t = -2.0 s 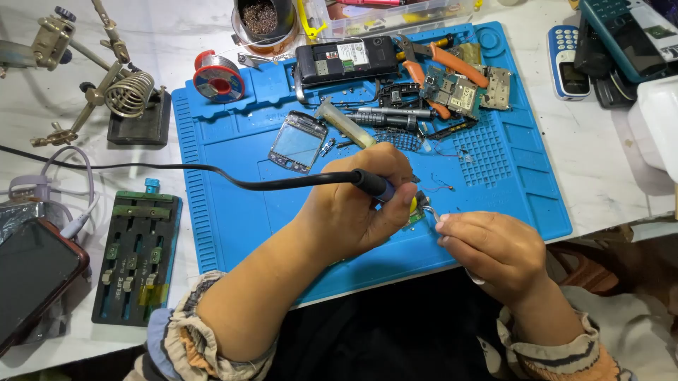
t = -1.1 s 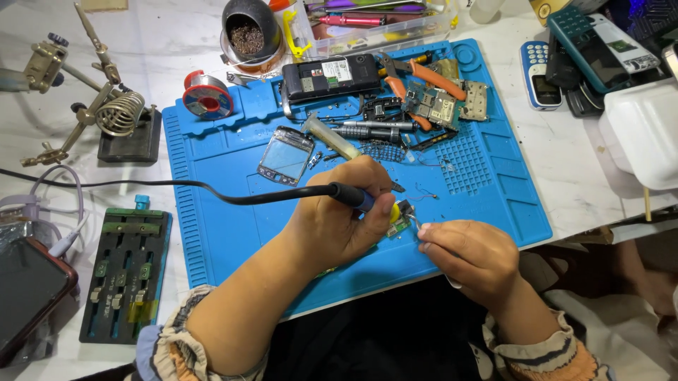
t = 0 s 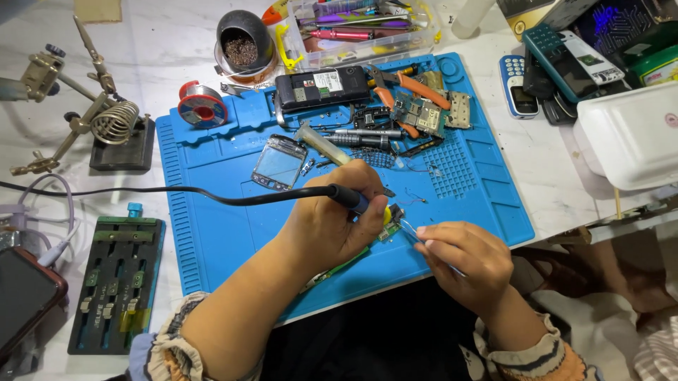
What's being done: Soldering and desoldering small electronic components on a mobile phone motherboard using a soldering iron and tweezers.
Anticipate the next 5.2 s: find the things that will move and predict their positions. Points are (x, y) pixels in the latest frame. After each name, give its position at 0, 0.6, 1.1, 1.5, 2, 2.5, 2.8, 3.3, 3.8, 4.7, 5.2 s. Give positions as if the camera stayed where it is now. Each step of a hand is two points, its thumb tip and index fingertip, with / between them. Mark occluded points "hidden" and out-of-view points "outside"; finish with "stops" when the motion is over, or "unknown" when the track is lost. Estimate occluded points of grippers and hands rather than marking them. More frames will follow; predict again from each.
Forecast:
blue and yellow soldering iron: (360, 202) (360, 203) (359, 205) (359, 206) (361, 206) (361, 206) (359, 204) (359, 204) (360, 206) (342, 197) (330, 172)
curved metal tweezers: (417, 237) (417, 236) (441, 208) (426, 243) (417, 237) (410, 226) (462, 206) (422, 230) (432, 219) (474, 232) (463, 224)
small black phone component: (396, 212) (396, 212) (396, 212) (396, 212) (396, 212) (399, 208) (395, 216) (399, 213) (409, 198) (420, 199) (420, 199)
left hand: (390, 197)/(377, 194) (389, 197)/(374, 198) (386, 199)/(373, 196) (387, 197)/(375, 196) (388, 201)/(375, 198) (390, 198)/(374, 200) (381, 203)/(373, 200) (386, 197)/(374, 197) (388, 199)/(373, 200) (360, 183)/(347, 183) (330, 151)/(327, 148)
right hand: (417, 239)/(423, 245) (413, 233)/(418, 241) (442, 206)/(438, 218) (422, 241)/(426, 245) (412, 231)/(417, 241) (406, 223)/(408, 240) (457, 192)/(464, 209) (418, 230)/(423, 238) (424, 216)/(423, 226) (455, 232)/(464, 226) (447, 217)/(458, 223)

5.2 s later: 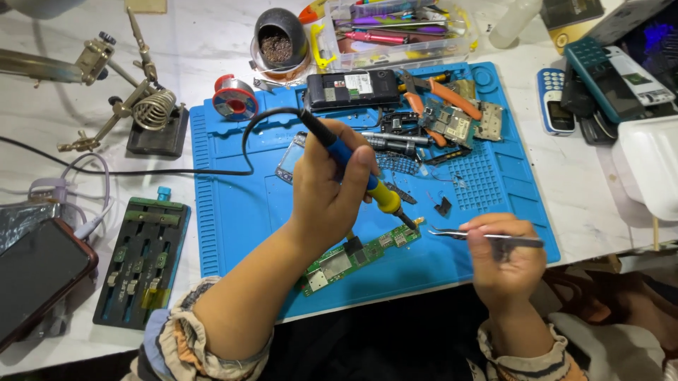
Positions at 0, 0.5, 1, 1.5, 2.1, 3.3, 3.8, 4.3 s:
blue and yellow soldering iron: (360, 173) (352, 157) (354, 159) (347, 157) (347, 154) (347, 151) (352, 158) (294, 131)
curved metal tweezers: (487, 237) (476, 226) (472, 228) (469, 231) (467, 231) (469, 230) (468, 231) (506, 220)
left hand: (362, 152)/(360, 149) (353, 132)/(344, 131) (356, 135)/(350, 135) (352, 136)/(348, 137) (348, 126)/(345, 132) (347, 125)/(343, 130) (352, 130)/(347, 135) (285, 114)/(287, 109)
right hand: (471, 228)/(482, 236) (458, 221)/(470, 226) (452, 224)/(464, 229) (447, 225)/(461, 230) (448, 225)/(461, 229) (449, 225)/(461, 230) (448, 224)/(462, 230) (502, 215)/(497, 211)

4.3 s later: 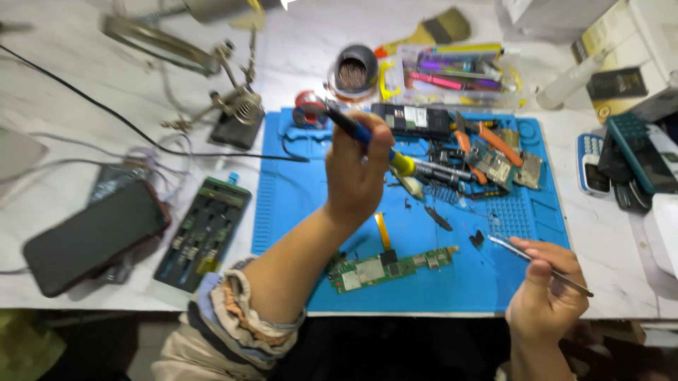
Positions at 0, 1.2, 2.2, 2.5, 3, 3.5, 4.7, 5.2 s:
blue and yellow soldering iron: (381, 148) (369, 125) (367, 154) (387, 182) (433, 235) (428, 196) (422, 214) (404, 190)
curved metal tweezers: (540, 265) (490, 141) hidden hidden hidden (526, 159) hidden hidden
translucent flux syringe: (409, 183) (409, 183) (409, 175) (450, 166) (527, 235) (466, 176) (462, 145) (452, 186)
left hand: (381, 133)/(379, 131) (370, 115)/(369, 105) (337, 97)/(348, 119) (360, 129)/(372, 147) (490, 247)/(501, 209) (436, 172)/(457, 159) (434, 178)/(483, 182) (463, 209)/(444, 160)
right hand: (538, 259)/(532, 256) (492, 142)/(489, 136) (411, 199)/(416, 185) (448, 188)/(450, 172) (452, 229)/(456, 201) (533, 206)/(534, 193) (474, 185)/(458, 201) (466, 198)/(449, 197)

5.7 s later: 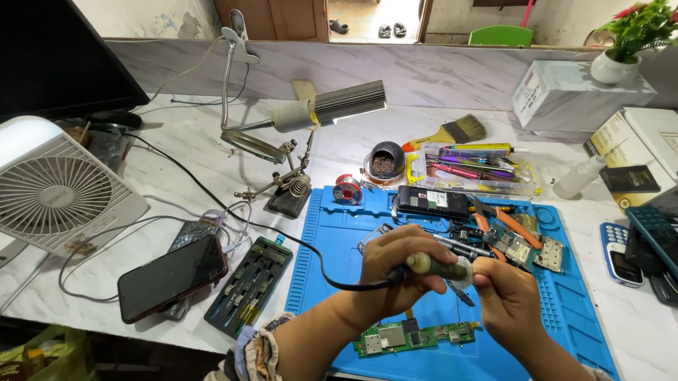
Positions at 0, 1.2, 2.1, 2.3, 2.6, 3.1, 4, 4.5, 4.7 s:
blue and yellow soldering iron: (399, 274) (389, 237) (417, 251) (404, 237) (411, 240) (412, 241) (427, 248) (455, 248) (445, 242)
curved metal tweezers: hidden (568, 233) (586, 266) (590, 273) hidden hidden hidden (514, 267) (514, 266)
translucent flux syringe: (440, 268) (411, 225) (513, 254) (526, 269) (492, 298) (489, 304) (489, 299) (488, 292) (487, 291)
left hand: (444, 293)/(449, 259) (394, 223)/(403, 207) (430, 242)/(440, 233) (393, 210)/(397, 205) (398, 208)/(404, 217) (399, 209)/(404, 219) (411, 217)/(415, 230) (450, 243)/(441, 235) (438, 227)/(433, 222)
right hand: (475, 273)/(470, 287) (610, 199)/(608, 206) (544, 273)/(553, 252) (552, 269)/(555, 252) (503, 297)/(500, 285) (498, 302)/(494, 290) (501, 293)/(497, 285) (500, 278)/(493, 277) (497, 276)/(490, 273)

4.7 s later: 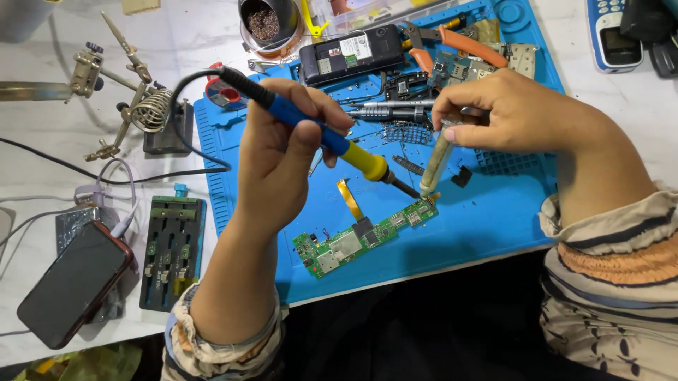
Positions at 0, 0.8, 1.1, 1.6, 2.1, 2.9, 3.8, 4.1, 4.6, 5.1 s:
blue and yellow soldering iron: (334, 142) (355, 143) (356, 146) (348, 149) (337, 147) (326, 146) (319, 140) (314, 133) (301, 127) (320, 141)
curved metal tweezers: (466, 114) hidden hidden hidden hidden hidden hidden (554, 30) (552, 131) (472, 228)
translucent flux syringe: (438, 160) (442, 163) (442, 166) (452, 173) (451, 176) (450, 168) (431, 75) (407, 101) stops
left hand: (310, 124)/(309, 114) (342, 123)/(339, 117) (346, 126)/(343, 119) (338, 127)/(336, 123) (328, 126)/(327, 122) (311, 120)/(315, 116) (297, 115)/(301, 110) (289, 110)/(293, 105) (278, 104)/(280, 94) (321, 117)/(314, 104)
right hand: (447, 136)/(438, 134) (454, 143)/(448, 143) (452, 144)/(447, 145) (476, 160)/(462, 161) (481, 164)/(459, 165) (480, 155)/(463, 152) (459, 89)/(463, 60) (527, 9)/(501, 28) (592, 137)/(578, 131) (468, 225)/(473, 223)

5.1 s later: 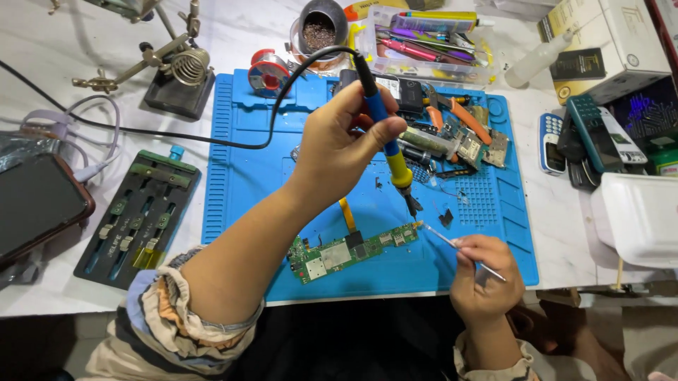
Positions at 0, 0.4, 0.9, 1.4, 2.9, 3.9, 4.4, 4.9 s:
curved metal tweezers: (464, 254) (449, 252) (449, 252) (448, 256) (445, 257) (450, 250) (451, 260) (446, 258)
right hand: (462, 251)/(466, 250) (446, 249)/(451, 250) (442, 249)/(446, 251) (443, 252)/(448, 256) (443, 257)/(444, 259) (444, 248)/(453, 249) (442, 254)/(451, 262) (439, 258)/(453, 263)

